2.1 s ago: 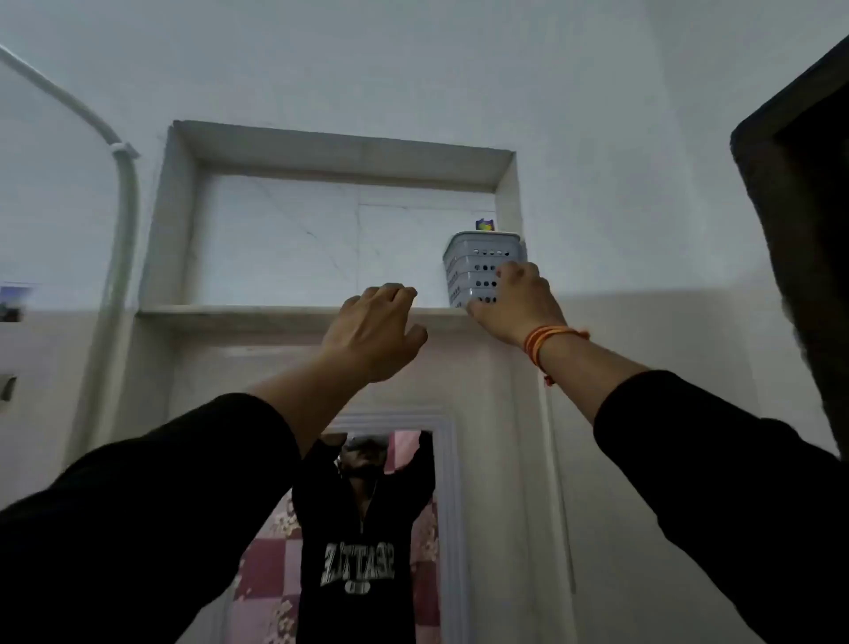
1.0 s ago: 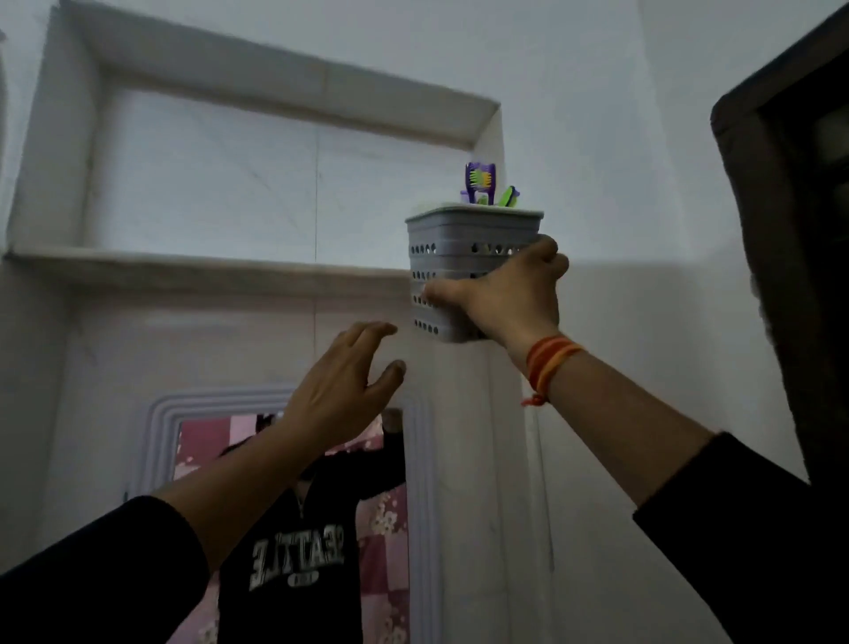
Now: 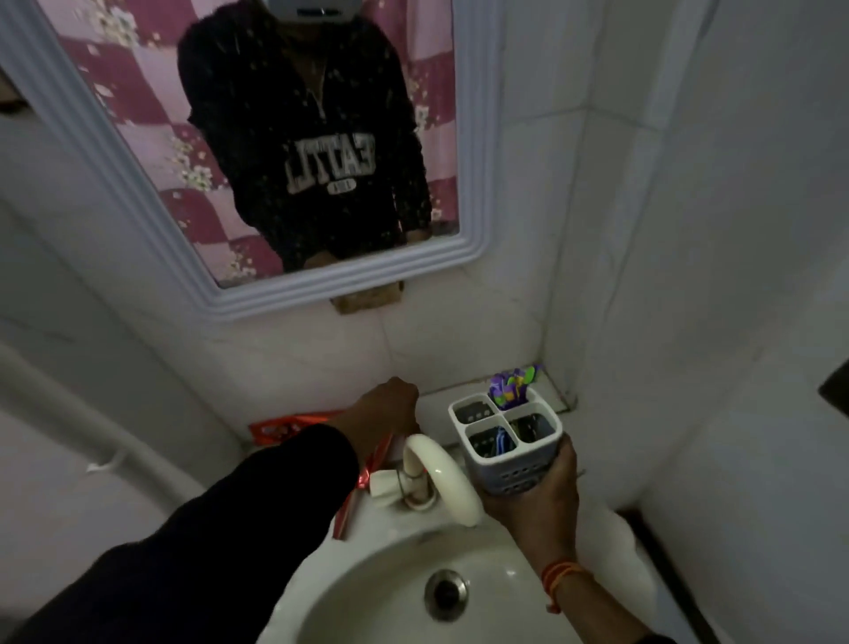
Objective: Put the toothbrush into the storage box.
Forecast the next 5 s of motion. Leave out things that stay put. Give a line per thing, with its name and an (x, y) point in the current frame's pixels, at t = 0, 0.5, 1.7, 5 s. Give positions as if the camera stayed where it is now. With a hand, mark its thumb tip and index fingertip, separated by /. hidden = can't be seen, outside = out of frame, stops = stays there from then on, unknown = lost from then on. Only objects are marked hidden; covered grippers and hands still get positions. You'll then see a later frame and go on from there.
grey perforated storage box: (507, 442) (510, 449) (516, 453) (510, 461)
slim red toothpaste tube: (356, 494) (356, 494) (356, 494) (350, 517)
small red toothpaste tube: (424, 415) (439, 402) (545, 449) (538, 458)
small red toothpaste tube: (377, 427) (377, 427) hidden (489, 471)
left hand: (421, 435)/(403, 418) (452, 422)/(424, 406) (402, 427)/(386, 417) (357, 508)/(344, 494)
right hand: (463, 497)/(533, 423) (467, 518)/(529, 436) (497, 507)/(518, 440) (489, 521)/(527, 463)

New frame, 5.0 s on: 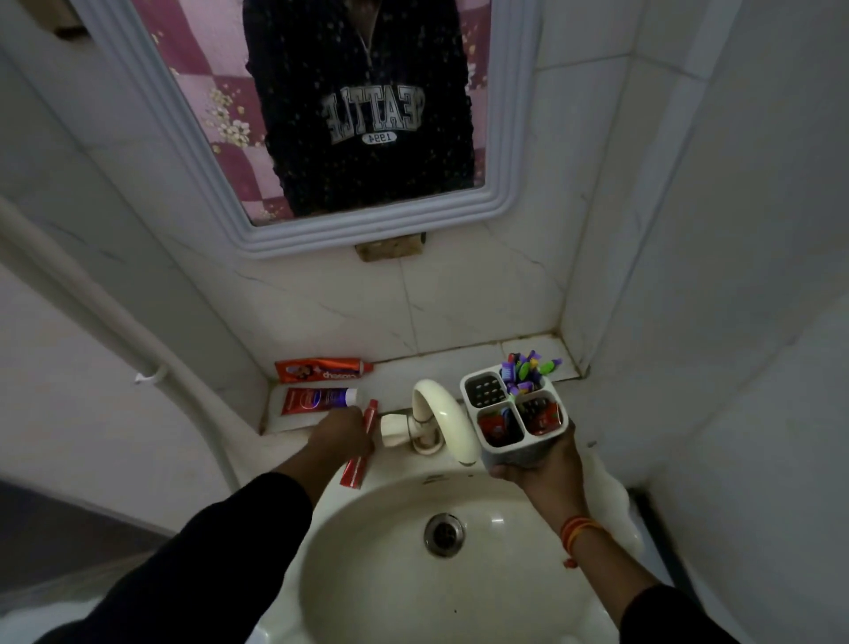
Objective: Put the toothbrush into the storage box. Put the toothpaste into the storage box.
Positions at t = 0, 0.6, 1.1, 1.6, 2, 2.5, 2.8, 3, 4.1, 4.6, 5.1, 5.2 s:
orange-red toothpaste tube: (322, 369) (322, 369) (322, 369) (322, 369) (322, 369) (322, 369) (322, 369) (320, 370) (311, 372) (386, 355) (479, 375) (485, 375)
red and purple toothpaste tube: (318, 400) (318, 400) (318, 400) (318, 400) (325, 397) (330, 395) (393, 362) (448, 361) (470, 380) (471, 384) hidden hidden
slim red toothpaste tube: (359, 447) (459, 357) (489, 373) (496, 425) (495, 424) (500, 426) (500, 425) stops
left hand: (368, 446)/(357, 433) (457, 343)/(452, 327) (484, 354)/(491, 342) (503, 401)/(498, 393) (405, 368)/(412, 363) (345, 401)/(347, 381) (396, 385)/(403, 349) (445, 365)/(463, 340) (337, 376)/(345, 372) (408, 356)/(419, 329) (483, 357)/(485, 340) (489, 357)/(485, 332)
right hand: (489, 469)/(532, 422) (486, 475)/(530, 413) (484, 474)/(531, 410) (483, 474)/(530, 406) (484, 471)/(526, 407) (491, 469)/(528, 428) (490, 468)/(530, 426) (489, 464)/(527, 421) (507, 442)/(527, 403) (488, 451)/(521, 407) (481, 471)/(524, 405) (481, 472)/(527, 405)

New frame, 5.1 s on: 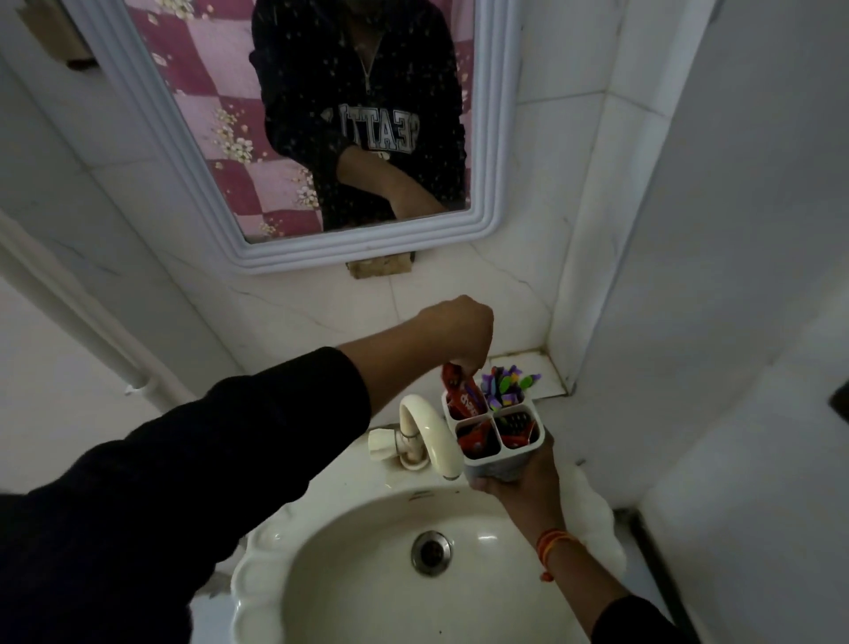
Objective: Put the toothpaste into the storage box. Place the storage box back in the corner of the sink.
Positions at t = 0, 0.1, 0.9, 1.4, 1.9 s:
orange-red toothpaste tube: (462, 390) (466, 390) (472, 404) (468, 400) (483, 376)
left hand: (467, 373)/(470, 356) (473, 372)/(470, 348) (470, 373)/(475, 358) (492, 383)/(466, 355) (475, 313)/(473, 366)
right hand: (466, 487)/(509, 421) (466, 488)/(512, 420) (465, 487)/(514, 425) (471, 491)/(513, 430) (481, 469)/(521, 413)

